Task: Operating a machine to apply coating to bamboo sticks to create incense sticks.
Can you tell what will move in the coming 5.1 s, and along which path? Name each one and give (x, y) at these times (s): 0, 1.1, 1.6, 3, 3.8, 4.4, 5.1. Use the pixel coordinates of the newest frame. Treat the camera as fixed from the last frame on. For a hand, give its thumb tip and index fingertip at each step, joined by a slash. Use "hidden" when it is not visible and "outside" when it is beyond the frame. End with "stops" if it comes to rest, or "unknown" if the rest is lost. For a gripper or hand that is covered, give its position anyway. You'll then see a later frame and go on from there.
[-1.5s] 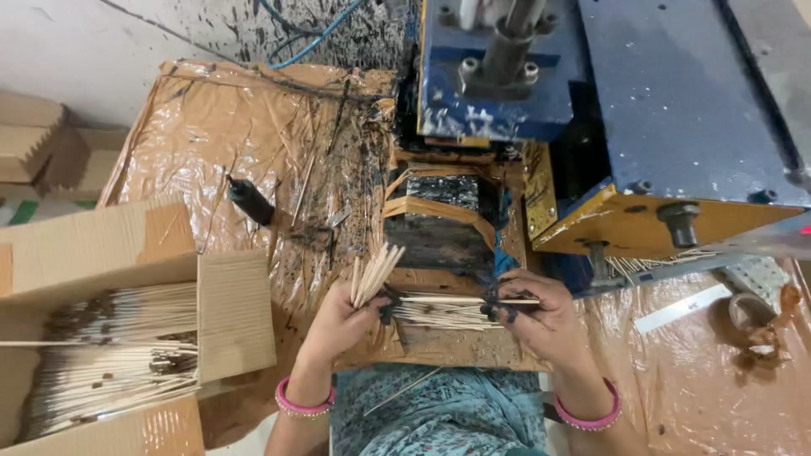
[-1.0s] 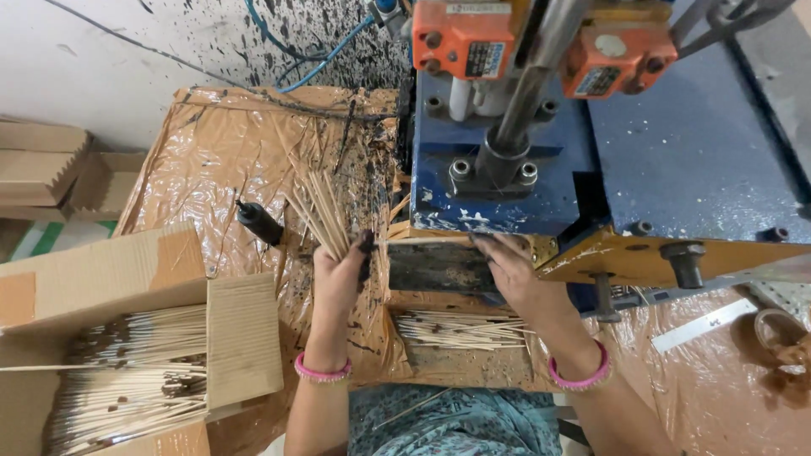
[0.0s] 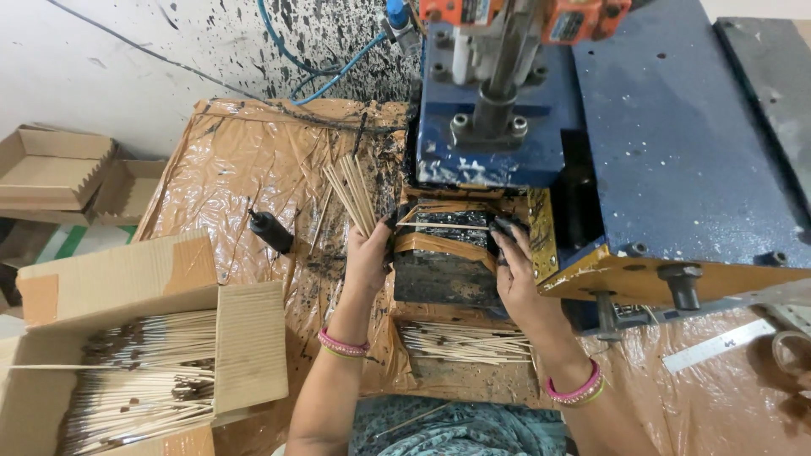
small bundle of bamboo sticks: (352, 198) (422, 371) (362, 184) (350, 195) (329, 228) (410, 281) (362, 176)
single bamboo stick: hidden (464, 347) (446, 227) hidden hidden hidden hidden
single bamboo stick: hidden hidden hidden (427, 233) (463, 250) hidden hidden
single bamboo stick: hidden hidden hidden hidden hidden (459, 295) (423, 214)
left hand: (389, 219)/(394, 228) (402, 365)/(393, 362) (388, 219)/(391, 226) (371, 233)/(379, 235) (354, 261)/(362, 253) (394, 308)/(398, 312) (388, 206)/(391, 217)
right hand: (508, 262)/(497, 234) (499, 362)/(497, 320) (509, 244)/(492, 231) (493, 252)/(480, 237) (541, 270)/(537, 262) (507, 295)/(507, 285) (509, 237)/(508, 228)

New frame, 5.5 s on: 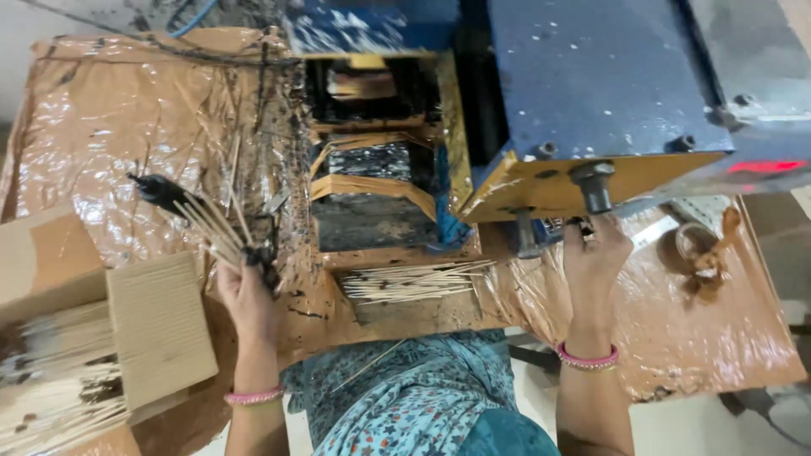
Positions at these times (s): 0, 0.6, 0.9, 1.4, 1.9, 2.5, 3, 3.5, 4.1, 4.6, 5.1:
small bundle of bamboo sticks: (218, 232) (283, 160) (280, 113) (251, 178) (377, 258) (269, 110) (302, 235) (399, 291) (292, 110) (242, 256) (371, 229)
single bamboo stick: hidden (361, 201) (353, 159) (405, 185) hidden hidden hidden hidden hidden hidden hidden
single bamboo stick: hidden hidden hidden hidden (412, 265) (345, 159) (439, 165) hidden hidden hidden hidden
single bamboo stick: hidden hidden hidden hidden hidden hidden hidden (429, 247) (352, 151) hidden hidden
left hand: (251, 255)/(251, 256) (297, 203)/(304, 210) (306, 148)/(317, 160) (276, 203)/(290, 199) (365, 285)/(346, 295) (310, 151)/(316, 164) (294, 255)/(299, 250) (372, 274)/(376, 265) (318, 147)/(323, 162) (275, 266)/(289, 271) (347, 263)/(345, 267)
right hand: (573, 226)/(576, 208) (430, 213)/(424, 197) (444, 184)/(422, 162) (480, 200)/(478, 182) (433, 269)/(431, 242) (454, 187)/(450, 179) (522, 210)/(529, 216) (451, 251)/(448, 237) (456, 180)/(461, 180) (569, 213)/(571, 203) (453, 232)/(448, 218)

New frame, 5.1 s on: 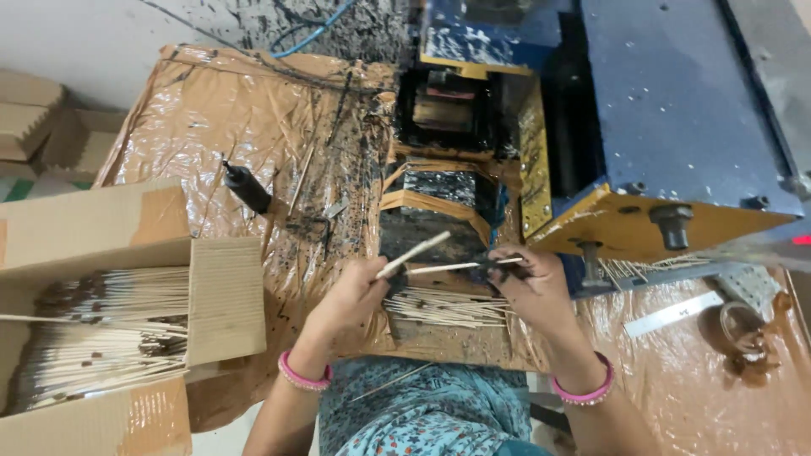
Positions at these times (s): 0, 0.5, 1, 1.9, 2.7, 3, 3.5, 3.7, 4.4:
small bundle of bamboo sticks: (412, 255) (372, 127) (286, 186) (401, 244) (340, 132) (358, 135) (362, 135) (360, 142) (449, 280)
single bamboo stick: (456, 266) (409, 179) hidden hidden hidden hidden hidden hidden hidden
single bamboo stick: hidden hidden hidden (381, 251) (426, 179) (433, 183) hidden hidden hidden
left hand: (383, 282)/(380, 286) (388, 173)/(385, 195) (303, 227)/(316, 225) (368, 280)/(371, 281) (371, 170)/(372, 179) (380, 172)/(382, 179) (380, 173)/(380, 179) (378, 176)/(379, 183) (406, 287)/(396, 301)
right hand: (492, 272)/(488, 257) (501, 217)/(490, 194) (586, 259)/(590, 263) (473, 280)/(471, 252) (485, 205)/(469, 188) (496, 218)/(483, 192) (498, 210)/(498, 192) (498, 197)/(497, 186) (488, 286)/(488, 263)

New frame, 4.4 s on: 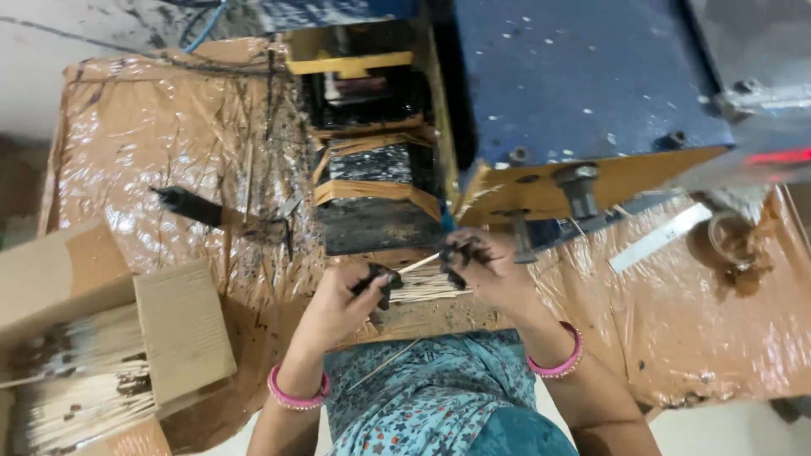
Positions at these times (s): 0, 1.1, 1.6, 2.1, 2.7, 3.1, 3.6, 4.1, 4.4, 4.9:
large bundle of bamboo sticks: hidden hidden (94, 328) outside (326, 308) (327, 290) (325, 291) (315, 267) (250, 182) (281, 118)
single bamboo stick: hidden hidden hidden hidden hidden hidden hidden (431, 262) (381, 195) (398, 162)
left hand: (376, 278)/(368, 293) (109, 243)/(94, 245) (72, 354)/(68, 335) outside (321, 297)/(313, 278) (335, 295)/(307, 278) (347, 309)/(341, 293) (361, 298)/(353, 277) (319, 207)/(316, 206) (331, 167)/(330, 154)
right hand: (459, 262)/(455, 239) (513, 195)/(512, 182) unknown

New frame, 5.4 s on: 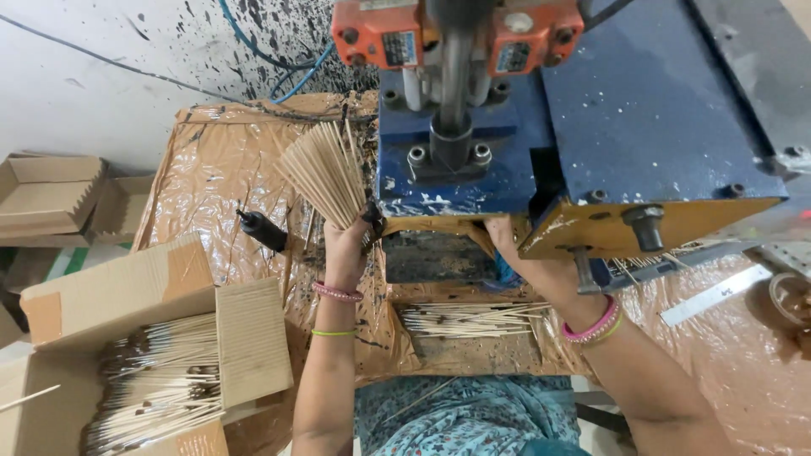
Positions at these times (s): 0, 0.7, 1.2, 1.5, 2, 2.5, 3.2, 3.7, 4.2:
large bundle of bamboo sticks: (327, 177) (401, 301) (327, 178) (329, 180) (291, 289) (320, 220) (322, 169) (296, 293) (306, 190)
single bamboo stick: hidden (478, 310) (423, 217) (402, 219) hidden hidden hidden hidden hidden
single bamboo stick: hidden hidden hidden hidden (334, 256) (425, 260) (422, 205) hidden hidden
single bamboo stick: hidden hidden hidden hidden hidden hidden hidden (375, 264) (410, 225)
left hand: (366, 218)/(364, 205) (394, 340)/(398, 303) (362, 222)/(360, 213) (366, 224)/(366, 215) (341, 314)/(337, 298) (356, 275)/(356, 248) (363, 219)/(363, 209) (351, 324)/(352, 309) (351, 240)/(348, 218)
right hand: (497, 240)/(485, 217) (513, 311)/(508, 288) (491, 234)/(471, 216) (500, 238)/(499, 229) (627, 287)/(632, 273) (495, 266)/(483, 255) (491, 219)/(481, 208) (587, 286)/(595, 265) (477, 239)/(459, 224)

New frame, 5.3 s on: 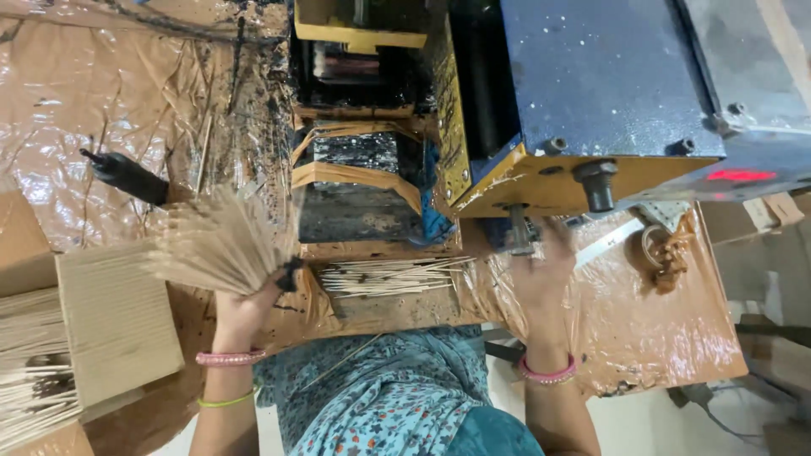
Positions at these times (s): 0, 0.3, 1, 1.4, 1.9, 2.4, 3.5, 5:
large bundle of bamboo sticks: (226, 243) (271, 210) (219, 84) (186, 199) (222, 147) (218, 76) (204, 109) (204, 129)
single bamboo stick: hidden (365, 236) (338, 148) hidden hidden hidden hidden hidden
single bamboo stick: hidden hidden hidden hidden (343, 198) (313, 139) hidden hidden
left hand: (279, 273)/(277, 253) (295, 261)/(296, 222) (270, 143)/(270, 133) (251, 225)/(251, 209) (269, 210)/(263, 175) (269, 142)/(270, 125) (261, 176)/(254, 150) (258, 188)/(254, 161)
right hand: (516, 239)/(523, 220) (429, 225)/(424, 210) (412, 169)/(397, 151) (565, 229)/(573, 212) (429, 201)/(418, 187) (415, 167)/(403, 146) (425, 177)/(411, 164) (412, 191)/(396, 171)

